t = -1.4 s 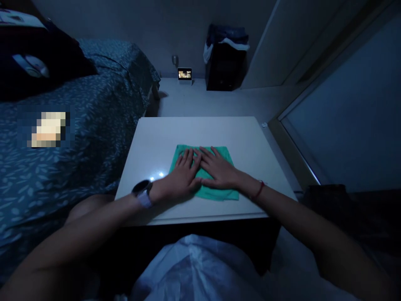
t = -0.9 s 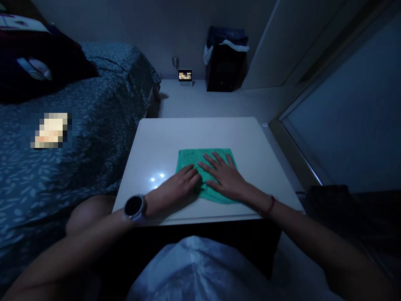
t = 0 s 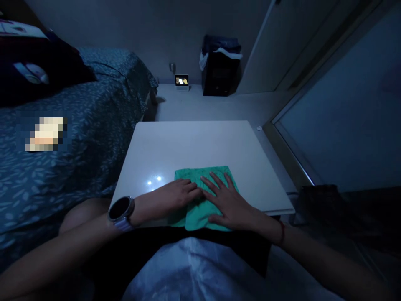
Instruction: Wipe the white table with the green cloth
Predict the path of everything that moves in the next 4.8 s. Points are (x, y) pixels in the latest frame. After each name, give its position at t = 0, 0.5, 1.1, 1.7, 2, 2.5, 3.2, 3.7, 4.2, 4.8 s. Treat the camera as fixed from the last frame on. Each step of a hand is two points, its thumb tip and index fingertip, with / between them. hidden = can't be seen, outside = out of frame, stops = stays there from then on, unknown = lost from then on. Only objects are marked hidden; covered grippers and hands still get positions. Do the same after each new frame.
green cloth: (204, 196) (194, 143) (197, 175) (207, 165) (205, 138) (213, 168) (219, 150) (215, 132) (237, 186) (239, 149)
left hand: (190, 200)/(198, 198) (186, 149)/(193, 148) (205, 172)/(204, 163) (217, 168)/(214, 149) (211, 137)/(210, 124) (226, 174)/(221, 151) (231, 152)/(227, 135) (224, 130)/(218, 117) (249, 205)/(244, 169) (248, 159)/(242, 135)
right hand: (202, 220)/(196, 187) (193, 143)/(187, 135) (194, 182)/(192, 161) (205, 170)/(201, 152) (206, 141)/(201, 129) (214, 174)/(208, 156) (221, 153)/(215, 140) (217, 132)/(213, 122) (236, 191)/(231, 168) (238, 148)/(233, 140)

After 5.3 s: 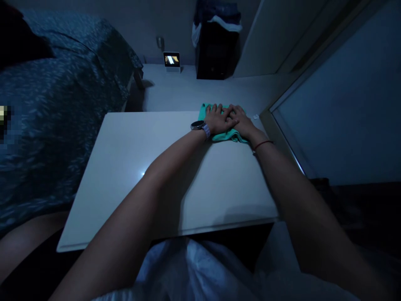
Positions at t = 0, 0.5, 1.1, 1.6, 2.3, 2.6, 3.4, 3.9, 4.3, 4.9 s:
green cloth: (224, 123) (235, 176) (192, 156) (183, 129) (161, 198) (155, 144) (132, 192) (121, 156) (127, 128) (110, 216)
left hand: (237, 121)/(231, 106) (252, 194)/(244, 157) (204, 164)/(198, 137) (192, 122)/(184, 108) (172, 201)/(165, 168) (162, 139)/(157, 123) (139, 190)/(138, 165) (118, 151)/(117, 133) (122, 116)/(120, 107) (107, 222)/(92, 192)

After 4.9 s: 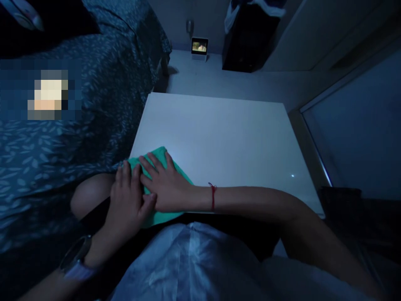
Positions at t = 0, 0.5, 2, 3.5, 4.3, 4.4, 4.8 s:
green cloth: (154, 186) (169, 140) (199, 145) (211, 182) (219, 113) (220, 117) (223, 181)
left hand: (154, 189)/(140, 161) (181, 134)/(173, 116) (212, 146)/(203, 122) (223, 216)/(215, 159) (230, 129)/(221, 98) (228, 135)/(221, 102) (239, 210)/(231, 159)
right hand: (142, 192)/(136, 170) (168, 136)/(166, 121) (197, 145)/(195, 127) (206, 198)/(208, 166) (219, 117)/(219, 104) (219, 122)/(219, 108) (222, 196)/(224, 164)

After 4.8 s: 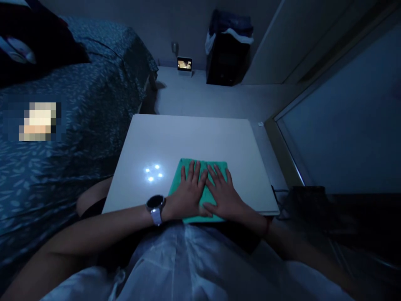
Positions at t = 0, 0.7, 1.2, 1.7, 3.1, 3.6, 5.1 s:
green cloth: (200, 190) (213, 134) (217, 149) (227, 193) (219, 197) (202, 132) (183, 127)
left hand: (213, 215)/(206, 170) (225, 148)/(214, 119) (226, 166)/(221, 134) (238, 217)/(233, 174) (221, 225)/(226, 182) (210, 144)/(204, 120) (186, 139)/(184, 111)
right hand: (199, 203)/(201, 175) (212, 134)/(210, 124) (216, 154)/(215, 139) (229, 202)/(226, 178) (219, 204)/(221, 180) (203, 132)/(202, 121) (182, 128)/(183, 113)

